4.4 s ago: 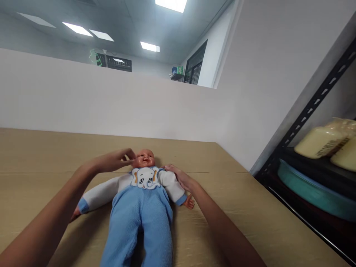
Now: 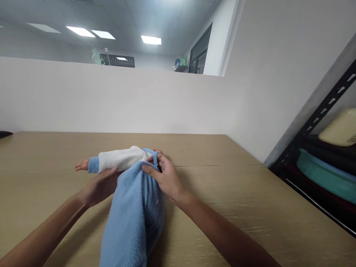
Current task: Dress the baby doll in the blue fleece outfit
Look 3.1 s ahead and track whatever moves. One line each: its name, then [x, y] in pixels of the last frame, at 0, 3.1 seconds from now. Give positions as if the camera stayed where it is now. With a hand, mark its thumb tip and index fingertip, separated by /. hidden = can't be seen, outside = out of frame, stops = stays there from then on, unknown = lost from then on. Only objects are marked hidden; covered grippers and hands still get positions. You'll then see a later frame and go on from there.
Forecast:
baby doll in blue and white fleece outfit: [135, 199] [127, 202]
left hand: [121, 166]/[139, 168] [120, 163]/[132, 164]
right hand: [141, 166]/[148, 162] [152, 193]/[153, 189]

